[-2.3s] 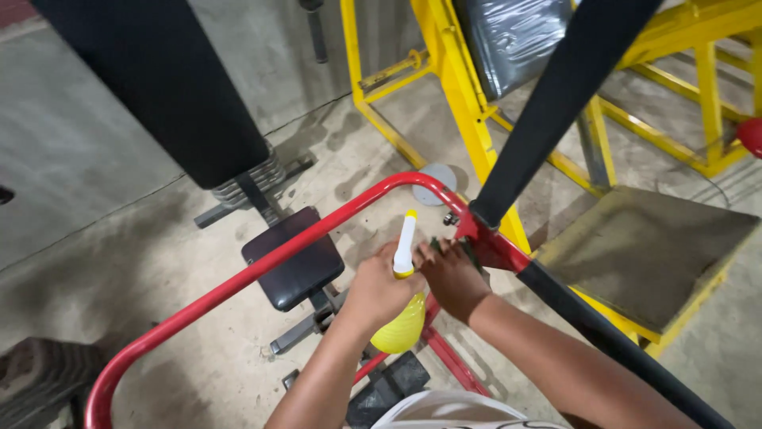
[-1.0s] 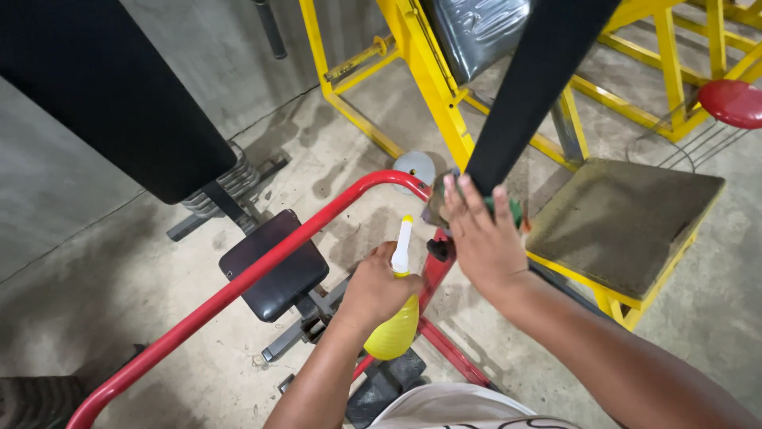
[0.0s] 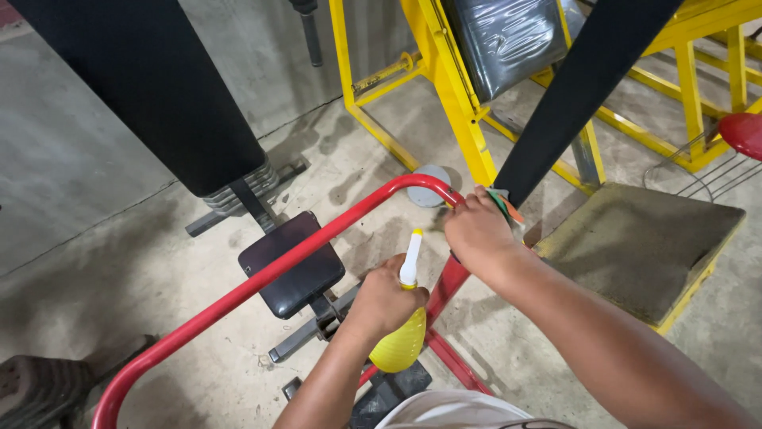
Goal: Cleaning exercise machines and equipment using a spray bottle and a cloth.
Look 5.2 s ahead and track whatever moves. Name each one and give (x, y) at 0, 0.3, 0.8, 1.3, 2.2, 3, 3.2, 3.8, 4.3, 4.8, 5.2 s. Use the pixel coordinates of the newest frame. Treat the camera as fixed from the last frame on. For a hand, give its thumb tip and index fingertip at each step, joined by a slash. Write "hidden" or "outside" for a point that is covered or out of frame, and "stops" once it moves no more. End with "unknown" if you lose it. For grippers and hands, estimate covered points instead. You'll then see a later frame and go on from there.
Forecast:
yellow spray bottle with white nozzle: (402, 316) (397, 311) (341, 348) (281, 382) (336, 363) (439, 392) (462, 394) (487, 416) outside outside outside
multicolored cleaning cloth: (491, 209) (441, 195) (389, 203) (272, 281) (401, 195) (452, 235) (491, 256) (509, 265) (519, 286) (474, 357) (469, 348)
left hand: (424, 292)/(411, 264) (415, 287)/(399, 254) (352, 321)/(338, 289) (288, 345)/(251, 305) (347, 330)/(324, 296) (460, 361)/(436, 322) (485, 366)/(461, 323) (508, 386)/(484, 338) outside/(498, 371) outside outside
right hand: (458, 226)/(455, 205) (437, 203)/(442, 173) (375, 188)/(375, 187) (260, 299)/(247, 270) (400, 186)/(417, 168) (461, 257)/(453, 228) (502, 283)/(487, 254) (512, 281)/(521, 240) (524, 299)/(506, 274) (479, 339)/(460, 326) (473, 317)/(438, 339)

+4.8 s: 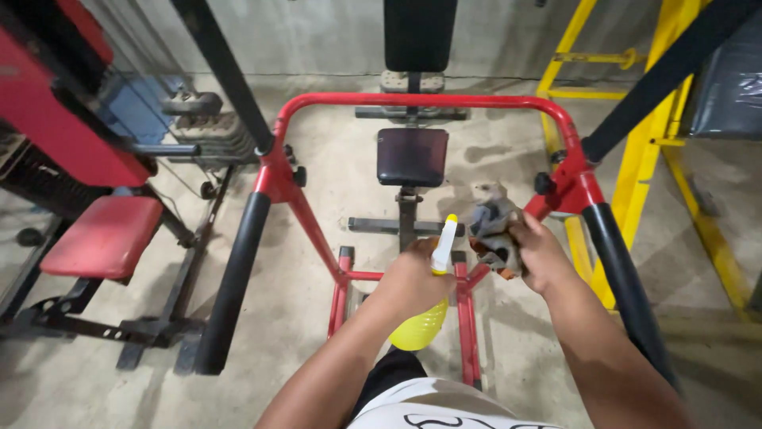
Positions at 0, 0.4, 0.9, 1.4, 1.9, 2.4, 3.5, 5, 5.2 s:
yellow spray bottle with white nozzle: (430, 298) (408, 286) (357, 242) (343, 224) (375, 197) (361, 191) (303, 225) (338, 193) (333, 192)
multicolored cleaning cloth: (495, 235) (497, 222) (447, 194) (418, 191) (479, 127) (506, 115) (304, 119) (455, 115) (417, 116)
left hand: (451, 278)/(440, 240) (430, 265)/(421, 229) (375, 220)/(370, 187) (361, 201)/(357, 173) (391, 174)/(388, 152) (372, 164)/(367, 158) (311, 199)/(294, 185) (340, 163)/(322, 159) (337, 164)/(316, 159)
right hand: (509, 221)/(502, 211) (516, 204)/(481, 198) (490, 171)/(456, 167) (436, 185)/(427, 180) (473, 135)/(490, 108) (475, 110)/(506, 88) (306, 133)/(278, 123) (447, 121)/(444, 95) (412, 120)/(409, 96)

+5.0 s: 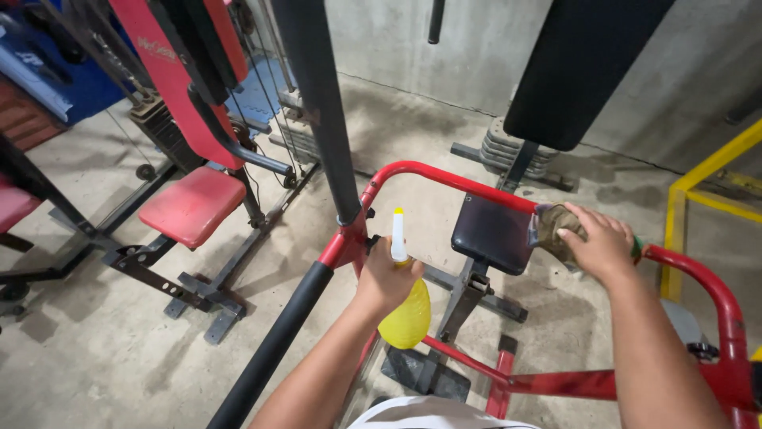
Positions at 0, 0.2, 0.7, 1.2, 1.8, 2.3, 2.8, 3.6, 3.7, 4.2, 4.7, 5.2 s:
yellow spray bottle with white nozzle: (404, 293) (398, 292) (369, 310) (364, 310) (394, 310) (477, 310) (476, 320) (414, 364) (405, 372) outside outside outside
multicolored cleaning cloth: (569, 231) (522, 217) (417, 183) (388, 182) (426, 189) (567, 238) (634, 251) (544, 216) (547, 216) (406, 276) (272, 360) (311, 301)
left hand: (418, 262)/(400, 247) (414, 264)/(393, 246) (383, 284)/(368, 267) (377, 283)/(364, 271) (412, 291)/(398, 274) (500, 297)/(498, 278) (499, 304)/(495, 283) (432, 345)/(417, 313) (421, 352)/(407, 330) (288, 417)/(277, 388) outside outside
right hand: (558, 234)/(563, 204) (515, 219)/(521, 191) (409, 184)/(406, 160) (384, 216)/(359, 199) (430, 194)/(429, 161) (565, 237)/(580, 214) (630, 241)/(648, 234) (545, 217)/(557, 201) (547, 215)/(561, 200) (417, 272)/(411, 246) (263, 360)/(264, 337) (295, 287)/(302, 279)

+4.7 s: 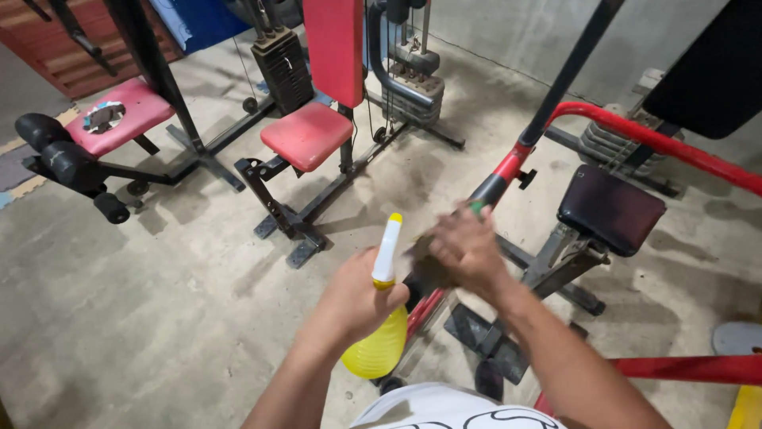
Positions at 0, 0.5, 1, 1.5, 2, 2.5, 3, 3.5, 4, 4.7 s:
yellow spray bottle with white nozzle: (380, 312) (369, 338) (405, 345) (421, 389) (402, 396) (353, 371) (320, 362) (323, 365) (346, 350) (335, 324)
multicolored cleaning cloth: (441, 248) (468, 211) (437, 251) (456, 233) (451, 236) (420, 276) (426, 264) (473, 340) (489, 334) (460, 224)
left hand: (402, 287)/(391, 269) (395, 318)/(395, 295) (430, 323)/(423, 289) (436, 368)/(414, 316) (417, 376)/(402, 323) (374, 362)/(376, 310) (341, 355)/(354, 308) (345, 364)/(360, 328) (374, 338)/(372, 300) (355, 315)/(364, 282)
right hand: (437, 245)/(433, 229) (459, 194)/(460, 191) (425, 273)/(417, 251) (443, 219)/(443, 211) (444, 218)/(446, 212) (406, 277)/(408, 268) (419, 245)/(432, 231) (496, 326)/(477, 305) (533, 320)/(511, 302) (441, 223)/(497, 209)

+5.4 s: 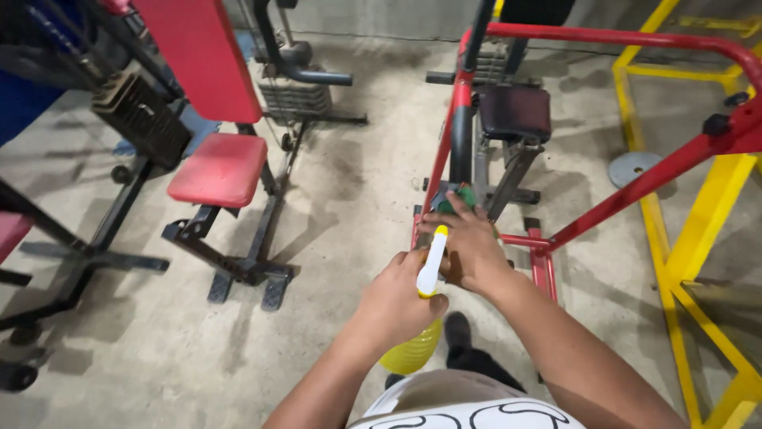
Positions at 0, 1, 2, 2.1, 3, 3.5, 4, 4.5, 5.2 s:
yellow spray bottle with white nozzle: (419, 315) (429, 226) (426, 242) (423, 246) (423, 241) (424, 259) (439, 266) (418, 244) (435, 236)
multicolored cleaning cloth: (450, 212) (452, 140) (449, 115) (450, 117) (450, 155) (460, 208) (474, 256) (446, 192) (439, 129)
left hand: (439, 300)/(434, 259) (440, 224)/(422, 182) (442, 242)/(413, 200) (440, 247)/(410, 204) (440, 244)/(418, 198) (441, 263)/(420, 217) (459, 260)/(444, 217) (439, 231)/(414, 191) (456, 229)/(431, 184)
right hand: (430, 257)/(422, 227) (440, 135)/(450, 115) (442, 108)/(459, 81) (440, 116)/(459, 85) (445, 148)/(472, 120) (476, 179)/(441, 185) (479, 249)/(453, 235) (428, 237)/(418, 200) (440, 124)/(435, 114)

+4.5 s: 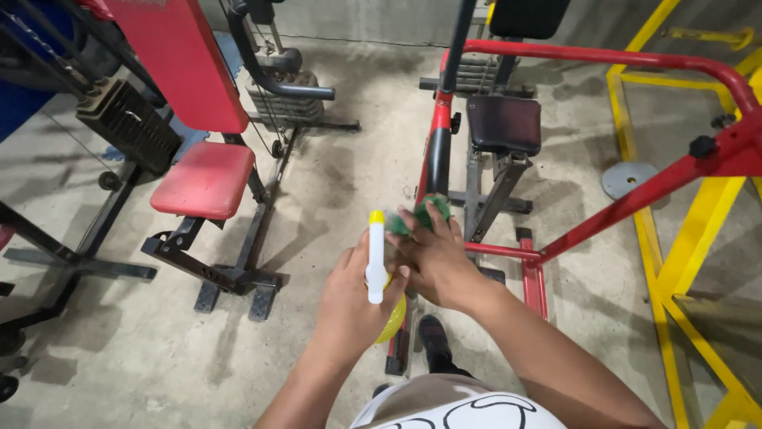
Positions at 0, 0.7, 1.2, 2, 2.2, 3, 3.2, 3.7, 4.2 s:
yellow spray bottle with white nozzle: (381, 286) (402, 275) (396, 288) (378, 327) (386, 304) (388, 258) (370, 246) (336, 224) (336, 218)
multicolored cleaning cloth: (419, 223) (419, 151) (423, 151) (417, 228) (420, 220) (417, 163) (418, 152) (432, 160) (431, 180)
left hand: (403, 272)/(379, 229) (424, 267)/(400, 218) (421, 280)/(398, 229) (393, 312)/(383, 262) (401, 294)/(392, 245) (401, 255)/(392, 208) (383, 245)/(376, 197) (350, 223)/(355, 180) (343, 224)/(357, 182)
right hand: (400, 269)/(391, 230) (419, 147)/(414, 136) (415, 164)/(414, 136) (409, 261)/(401, 229) (411, 247)/(403, 221) (412, 172)/(407, 157) (416, 156)/(415, 135) (422, 177)/(432, 149) (417, 205)/(432, 169)

